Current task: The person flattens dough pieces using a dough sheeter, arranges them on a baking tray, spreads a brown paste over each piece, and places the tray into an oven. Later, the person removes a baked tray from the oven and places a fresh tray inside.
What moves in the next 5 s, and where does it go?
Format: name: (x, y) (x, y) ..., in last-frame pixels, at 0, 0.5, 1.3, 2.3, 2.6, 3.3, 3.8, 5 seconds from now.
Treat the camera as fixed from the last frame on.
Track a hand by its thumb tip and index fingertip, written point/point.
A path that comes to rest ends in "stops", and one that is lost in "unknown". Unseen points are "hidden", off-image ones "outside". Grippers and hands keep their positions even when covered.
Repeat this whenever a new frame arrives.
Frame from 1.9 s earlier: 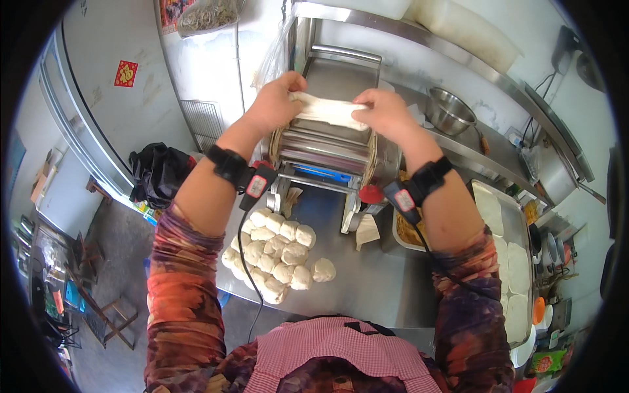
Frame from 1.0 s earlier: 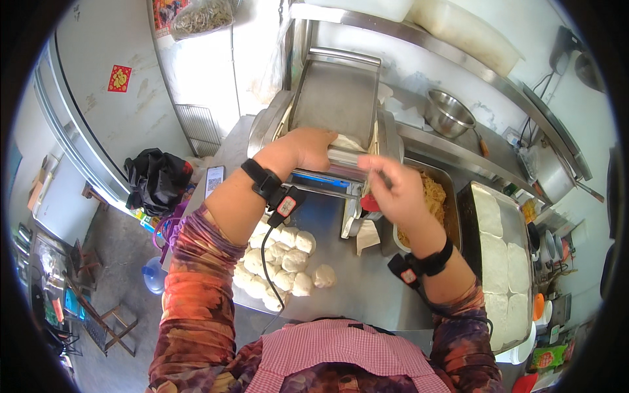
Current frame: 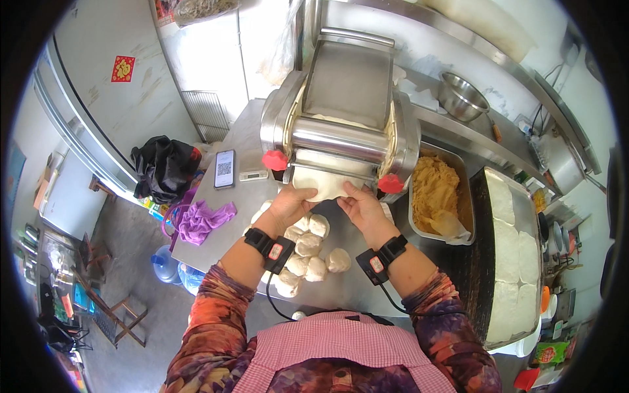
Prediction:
white dough sheet: (324, 183) (327, 206) (434, 322) (563, 247) stops
metal baking tray with dough sheets: (511, 253) (511, 253) (511, 253) (511, 253) (510, 265) (513, 268) (519, 294) (502, 267)
left hand: (315, 190)/(318, 175) (303, 232)/(313, 217) (363, 311)/(371, 283) (489, 266)/(481, 262) (472, 312)/(461, 312) (371, 209)/(373, 194) (374, 180)/(375, 158) (370, 240)/(374, 233)
right hand: (346, 187)/(347, 179) (348, 228)/(347, 207) (441, 295)/(421, 279) (539, 275)/(544, 265) (532, 299)/(535, 294) (534, 327)/(535, 322) (517, 365)/(518, 359) (506, 338)/(517, 326)

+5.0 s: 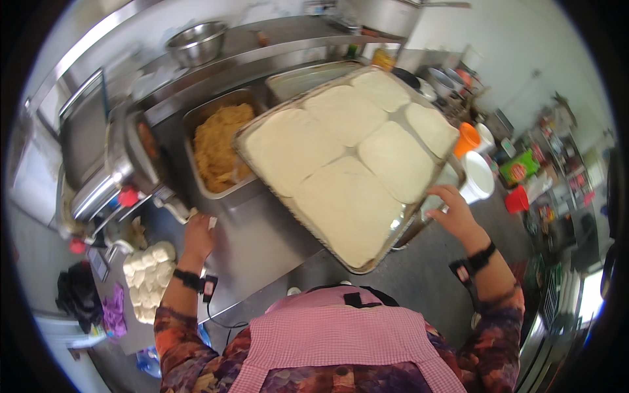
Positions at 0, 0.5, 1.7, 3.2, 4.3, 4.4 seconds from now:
white dough sheet: (430, 128) (430, 128) (450, 194) (424, 201) (427, 206) (428, 206)
metal baking tray with dough sheets: (352, 152) (355, 156) (349, 172) stops
left hand: (211, 228)/(211, 219) (274, 218)/(273, 200) (442, 175)/(433, 170) (410, 170)/(399, 170) (422, 177)/(423, 155) (423, 177)/(424, 156)
right hand: (430, 213)/(433, 194) (405, 225)/(414, 213) (487, 165)/(483, 160) (449, 170)/(445, 162) (454, 170)/(453, 160) (454, 170)/(453, 161)

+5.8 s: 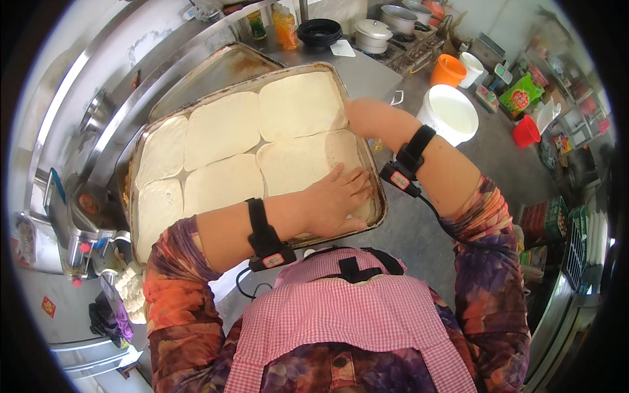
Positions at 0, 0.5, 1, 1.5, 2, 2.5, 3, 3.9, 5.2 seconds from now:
white dough sheet: (310, 172) (316, 184) (294, 177) stops
left hand: (358, 214)/(367, 183) (286, 239)/(295, 228) (275, 255)/(277, 238) (280, 255)/(283, 240) (258, 258)/(265, 237) (254, 261)/(268, 241) (215, 263)/(213, 248) (144, 246)/(132, 234) (150, 245)/(146, 231)
right hand: (356, 122)/(355, 115) (355, 120)/(353, 113) (329, 154)/(321, 131) (284, 204)/(276, 178) (280, 202)/(278, 174) (254, 200)/(256, 165) (224, 192)/(228, 161) (192, 180)/(196, 175) (184, 203)/(186, 184)

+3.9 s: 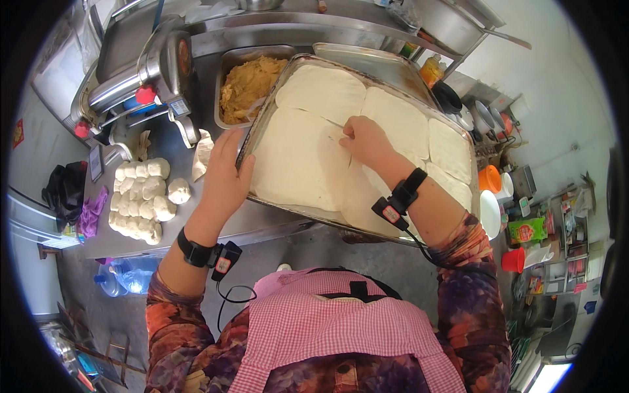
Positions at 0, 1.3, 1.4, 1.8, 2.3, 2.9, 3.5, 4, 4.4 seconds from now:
metal baking tray with dough sheets: (369, 147) (372, 147) (370, 144) (372, 146) (377, 148) (378, 150) (379, 154) stops
left hand: (250, 159)/(245, 135) (249, 163)/(251, 144) (249, 163)/(251, 144) (252, 166)/(254, 147) (262, 180)/(263, 157) (273, 202)/(272, 171) (270, 198)/(268, 171) (261, 196)/(261, 170) (260, 194)/(260, 169)
right hand: (345, 139)/(348, 137) (343, 156)/(342, 139) (344, 179)/(337, 158) (341, 228)/(324, 201) (287, 155)/(285, 133) (305, 98)/(309, 89) (363, 135)/(355, 123) (372, 168)/(372, 145) (376, 182)/(374, 155)

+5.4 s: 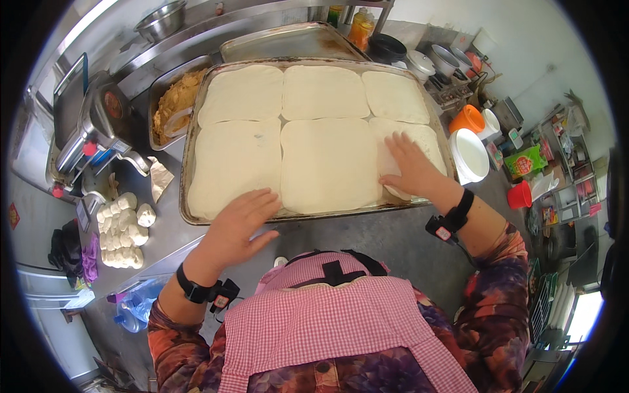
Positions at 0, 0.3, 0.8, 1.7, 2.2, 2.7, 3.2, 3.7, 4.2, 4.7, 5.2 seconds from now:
metal baking tray with dough sheets: (316, 133) (316, 133) (316, 133) (316, 133) (316, 133) (316, 133) (309, 122) (310, 117) (331, 107) stops
left hand: (267, 229)/(274, 203) (274, 226)/(286, 209) (272, 226)/(284, 211) (272, 229)/(286, 215) (276, 232)/(286, 215) (286, 228)/(295, 211) (289, 222)/(301, 209) (175, 153)/(176, 150) (185, 130)/(181, 132) (179, 123)/(180, 124) (179, 112)/(181, 113)
right hand: (385, 178)/(390, 135) (386, 192)/(395, 141) (371, 170)/(378, 129) (347, 92)/(350, 80) (365, 99)/(369, 88) (311, 149)/(305, 122) (272, 152)/(267, 129) (222, 148)/(215, 129) (227, 163)/(233, 159) (187, 131)/(192, 132) (198, 139)/(198, 137)

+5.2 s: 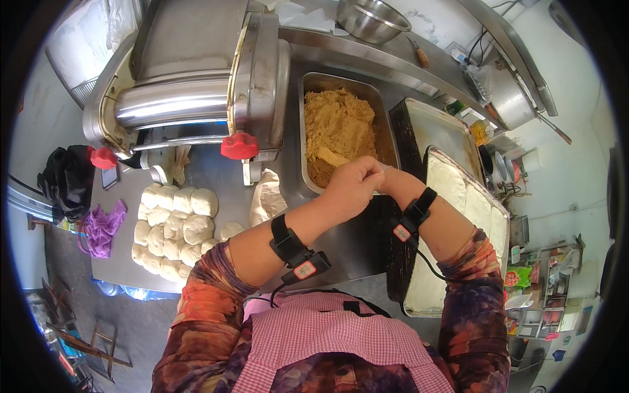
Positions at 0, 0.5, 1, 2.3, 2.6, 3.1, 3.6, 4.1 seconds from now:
metal baking tray with dough sheets: (462, 228) (462, 228) (462, 228) (448, 241) (445, 244) (449, 247) stops
handful of brown paste: hidden hidden (331, 162) (504, 210) (502, 213) (476, 231) (460, 258) (457, 252)
left hand: (383, 178)/(381, 179) (311, 209)/(315, 210) (298, 187)/(307, 185) (405, 260)/(404, 241) (390, 267)/(389, 249) (384, 268)/(380, 255) (380, 265)/(378, 257) (378, 261)/(372, 254)
right hand: (355, 196)/(346, 187) (333, 144)/(319, 130) (338, 167)/(314, 159) (519, 195)/(509, 197) (504, 205)/(499, 209) (465, 250)/(461, 246) (460, 264)/(454, 259) (465, 260)/(461, 258)

